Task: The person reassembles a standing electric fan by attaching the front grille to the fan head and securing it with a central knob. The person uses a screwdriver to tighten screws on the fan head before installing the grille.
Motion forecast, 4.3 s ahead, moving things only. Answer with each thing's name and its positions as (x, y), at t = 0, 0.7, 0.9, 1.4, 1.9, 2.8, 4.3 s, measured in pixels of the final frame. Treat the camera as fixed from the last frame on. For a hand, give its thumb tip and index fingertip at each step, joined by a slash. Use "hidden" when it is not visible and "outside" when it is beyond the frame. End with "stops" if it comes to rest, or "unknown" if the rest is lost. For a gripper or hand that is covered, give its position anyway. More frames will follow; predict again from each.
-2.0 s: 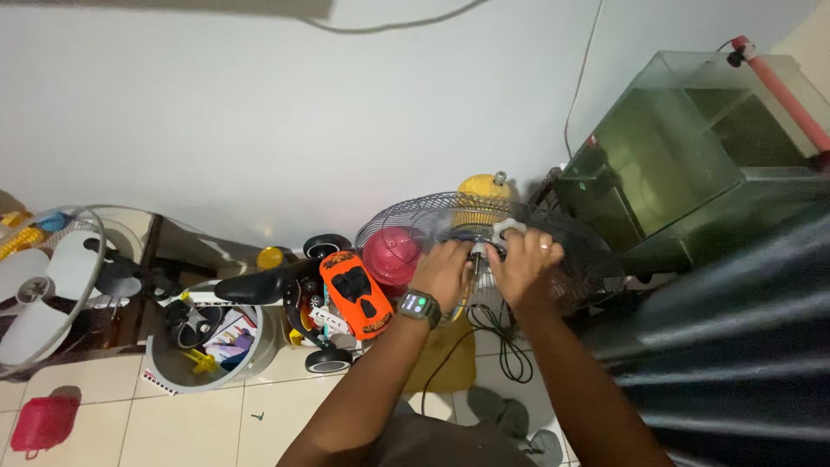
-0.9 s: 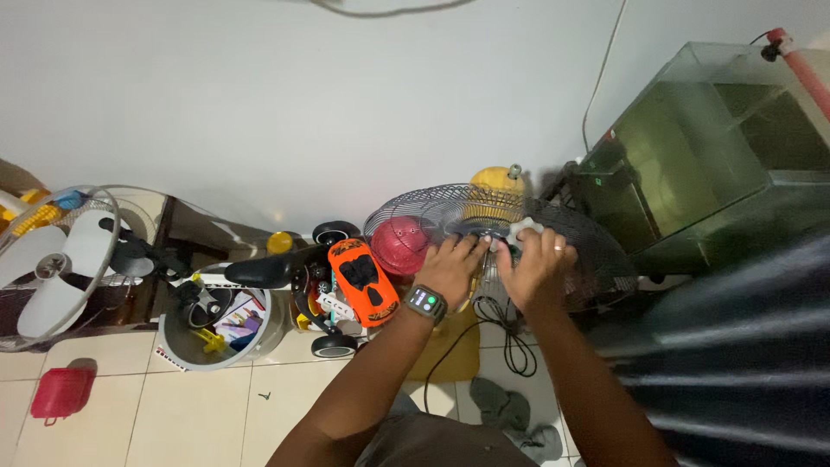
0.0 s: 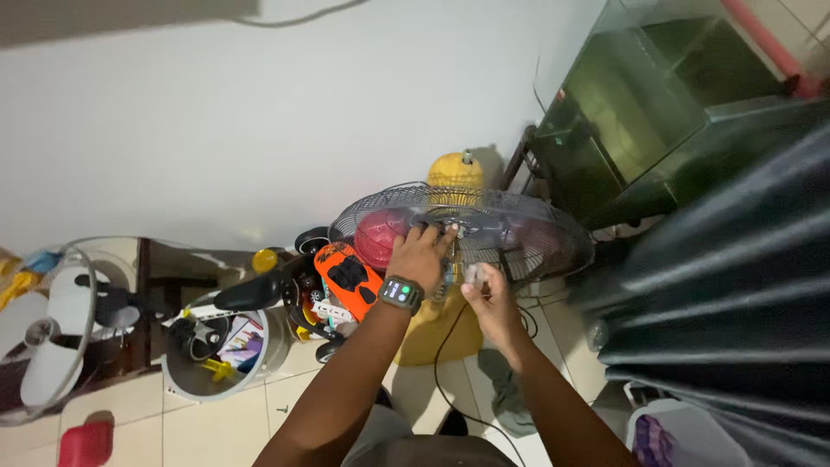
white plastic lock nut: (477, 276) (452, 267) (458, 254) (459, 250) (458, 246) (463, 239) (468, 238)
right hand: (465, 287)/(481, 266) (441, 268)/(461, 259) (438, 250)/(458, 246) (437, 245)/(463, 243) (444, 243)/(468, 241) (464, 238)/(458, 244) (453, 236)/(473, 235)

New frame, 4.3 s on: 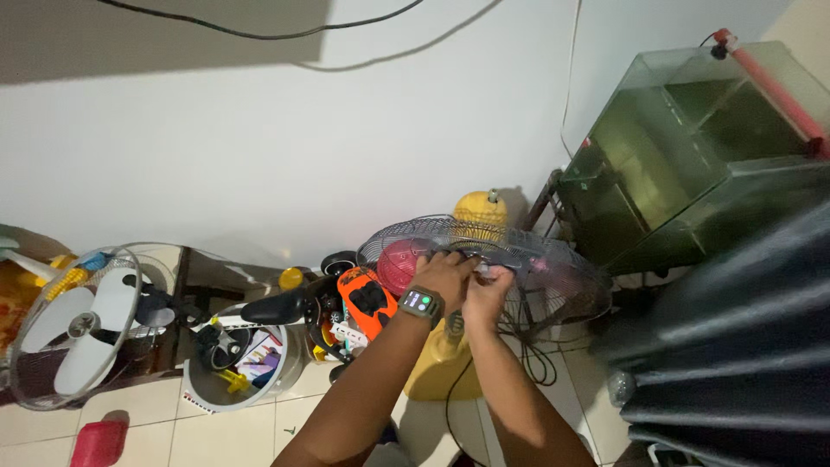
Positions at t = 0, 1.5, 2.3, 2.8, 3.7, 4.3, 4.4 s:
white plastic lock nut: (484, 270) (473, 275) (469, 267) stops
right hand: (469, 267)/(488, 267) (482, 275)/(483, 279) (455, 273)/(477, 268) (479, 264)/(471, 272) (454, 275)/(477, 265) (460, 285)/(475, 268) (458, 281)/(475, 268)

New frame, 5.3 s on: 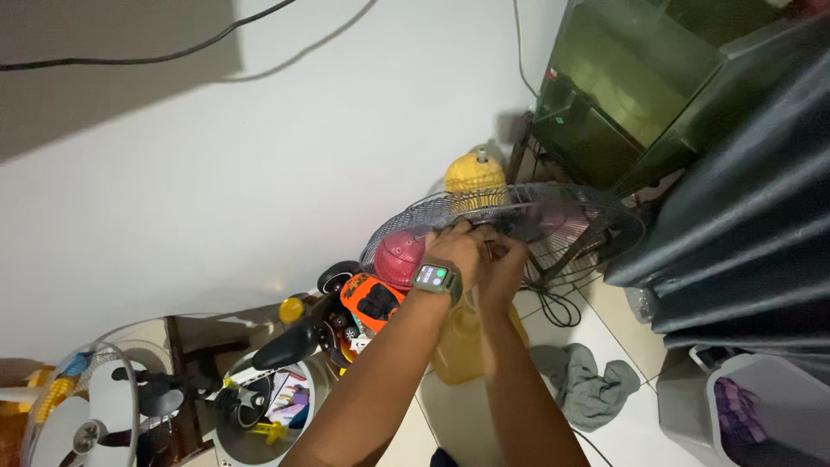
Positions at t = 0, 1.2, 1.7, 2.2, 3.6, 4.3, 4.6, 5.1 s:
left hand: (483, 257)/(493, 233) (485, 260)/(486, 228) (494, 272)/(487, 231) (489, 265)/(496, 228) (501, 292)/(489, 235) (502, 282)/(479, 231) stops
right hand: (480, 241)/(497, 240) (496, 263)/(501, 253) (499, 264)/(498, 274) (594, 241)/(620, 182) (618, 191)/(624, 181) (571, 261)/(561, 243) (531, 274)/(519, 254) (530, 271)/(519, 250)

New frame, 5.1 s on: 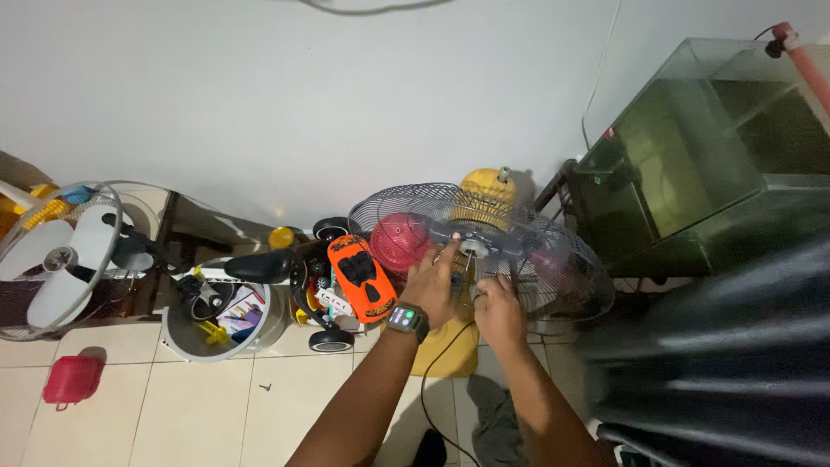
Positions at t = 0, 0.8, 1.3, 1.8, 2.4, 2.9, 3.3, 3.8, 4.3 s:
right hand: (486, 292)/(484, 270) (482, 288)/(479, 278) (479, 274)/(480, 266) (480, 243)/(460, 248) (469, 244)/(468, 253) (484, 245)/(470, 257) (488, 245)/(469, 253) (481, 243)/(472, 248) (492, 243)/(474, 248)

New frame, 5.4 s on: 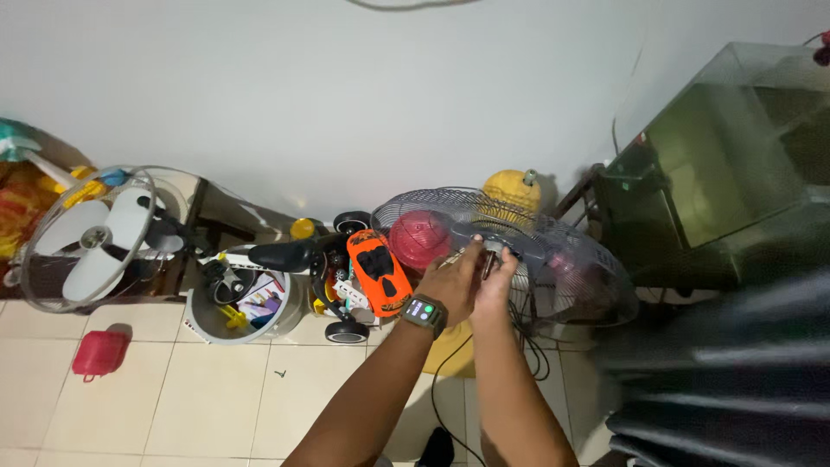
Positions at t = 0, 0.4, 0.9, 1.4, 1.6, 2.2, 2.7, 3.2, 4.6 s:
dark wire rear fan grille: (501, 250) (480, 265) stops
grey fan rim ring: (88, 239) (88, 239) (88, 239) (88, 239) (88, 239) (88, 239) (56, 226) (19, 202) (78, 363)
left hand: (473, 285)/(472, 236) (452, 309)/(458, 260) (296, 380)/(298, 361) (106, 457)/outside outside outside (21, 324)/(36, 331) outside (31, 306)/(63, 280)
right hand: (508, 248)/(481, 241) (507, 253)/(490, 256) (476, 288)/(453, 305) (267, 335)/(273, 336) (196, 343)/(198, 345) (139, 262)/(159, 271) (133, 251)/(133, 250) (120, 238)/(121, 236) (347, 326)/(382, 316)

